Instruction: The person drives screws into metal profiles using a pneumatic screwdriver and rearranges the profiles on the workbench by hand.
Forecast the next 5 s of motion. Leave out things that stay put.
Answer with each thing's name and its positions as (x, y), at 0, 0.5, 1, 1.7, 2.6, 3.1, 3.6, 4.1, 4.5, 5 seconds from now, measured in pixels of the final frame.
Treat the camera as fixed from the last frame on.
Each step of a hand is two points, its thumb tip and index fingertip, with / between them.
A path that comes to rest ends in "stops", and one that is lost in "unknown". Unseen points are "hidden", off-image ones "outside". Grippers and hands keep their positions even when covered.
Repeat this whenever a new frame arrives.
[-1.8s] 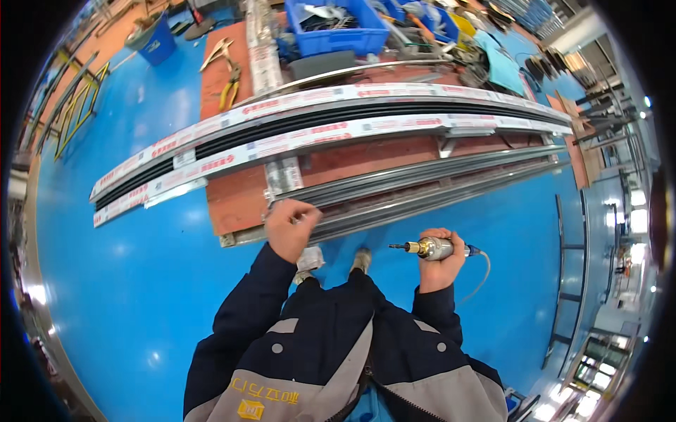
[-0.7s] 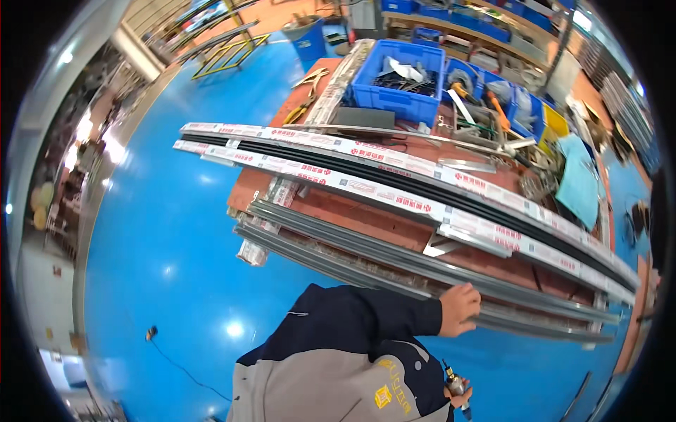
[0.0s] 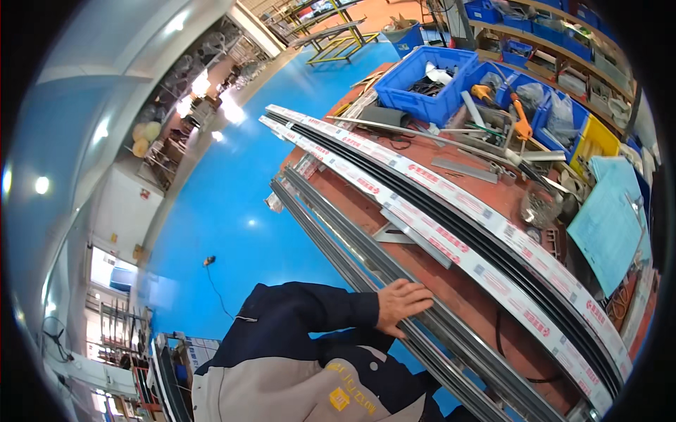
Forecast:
long grey metal profile with white film: (393, 321) (393, 321) (393, 321) (452, 365) (413, 317) (421, 317) (438, 330) (444, 337) (436, 332) (416, 306)
left hand: (402, 333)/(430, 301) (401, 326)/(427, 297) (409, 331)/(433, 302) (394, 327)/(409, 318) (394, 305)/(398, 296) (405, 307)/(405, 298) (398, 310)/(398, 307) (398, 301)/(401, 298) (374, 290)/(376, 288) (393, 304)/(395, 302)
right hand: (449, 389)/(452, 381) (442, 383)/(448, 374) (446, 355)/(456, 349) (473, 392)/(485, 384) (478, 387)/(496, 382) (478, 386)/(495, 379) (465, 377)/(484, 370) (456, 374)/(477, 360) (491, 409)/(516, 394) (488, 407)/(513, 391)

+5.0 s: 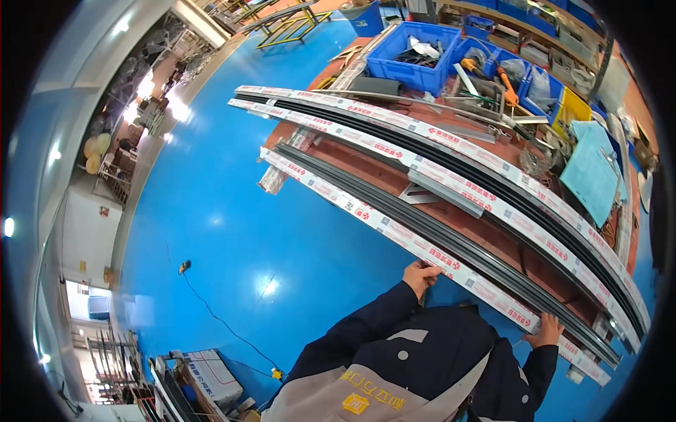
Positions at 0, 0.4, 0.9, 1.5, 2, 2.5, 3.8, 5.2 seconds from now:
long grey metal profile with white film: (444, 262) (435, 256) (428, 256) (418, 260) (424, 271) (422, 268) (425, 229) (378, 142)
long grey metal profile with white film: (449, 238) (449, 238) (449, 238) (449, 238) (454, 241) (455, 226) (425, 204) (425, 204)
left hand: (424, 263)/(424, 262) (436, 267)/(433, 267) (428, 269)/(426, 270) (414, 252)/(421, 254) (411, 257)/(419, 256) (411, 258)/(415, 257) (409, 219)/(405, 213) (345, 138)/(343, 140)
right hand: (524, 340)/(541, 319) (510, 332)/(526, 309) (514, 337)/(528, 313) (505, 331)/(516, 319) (505, 280)/(505, 256) (507, 265)/(514, 261) (542, 299)/(551, 284) (429, 189)/(442, 162)

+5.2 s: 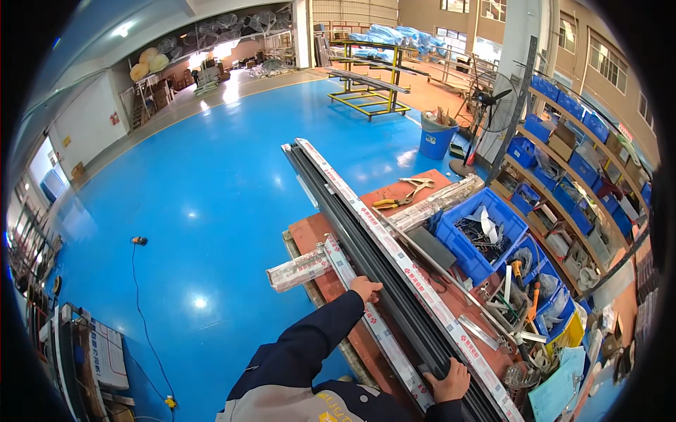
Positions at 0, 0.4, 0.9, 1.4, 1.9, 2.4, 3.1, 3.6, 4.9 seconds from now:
long grey metal profile with white film: (407, 308) (406, 313) (417, 297) (436, 214) (531, 92) (562, 101) (424, 300) (414, 313) (434, 361)
left hand: (379, 284)/(376, 284) (383, 280)/(380, 278) (386, 272)/(383, 261) (440, 299)/(479, 147) unknown
right hand: (427, 375)/(452, 361) (428, 374)/(452, 362) (465, 372)/(486, 354) (560, 307)/(580, 266) (575, 183)/(594, 150) unknown

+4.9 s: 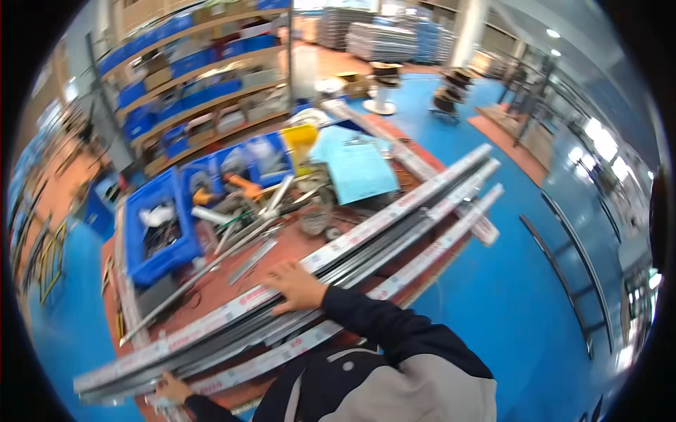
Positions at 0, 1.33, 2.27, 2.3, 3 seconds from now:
long grey metal profile with white film: (277, 323) (289, 314) (345, 282) stops
long grey metal profile with white film: (317, 335) (317, 335) (347, 324) (346, 322) (382, 324)
left hand: (161, 368)/(158, 375) (156, 370)/(149, 369) (222, 382)/(216, 382) (227, 379)/(223, 378) (216, 364)/(224, 350)
right hand: (279, 309)/(271, 279) (290, 295)/(299, 273) (387, 304)/(385, 287) (389, 303)/(385, 287) (417, 315)/(420, 305)

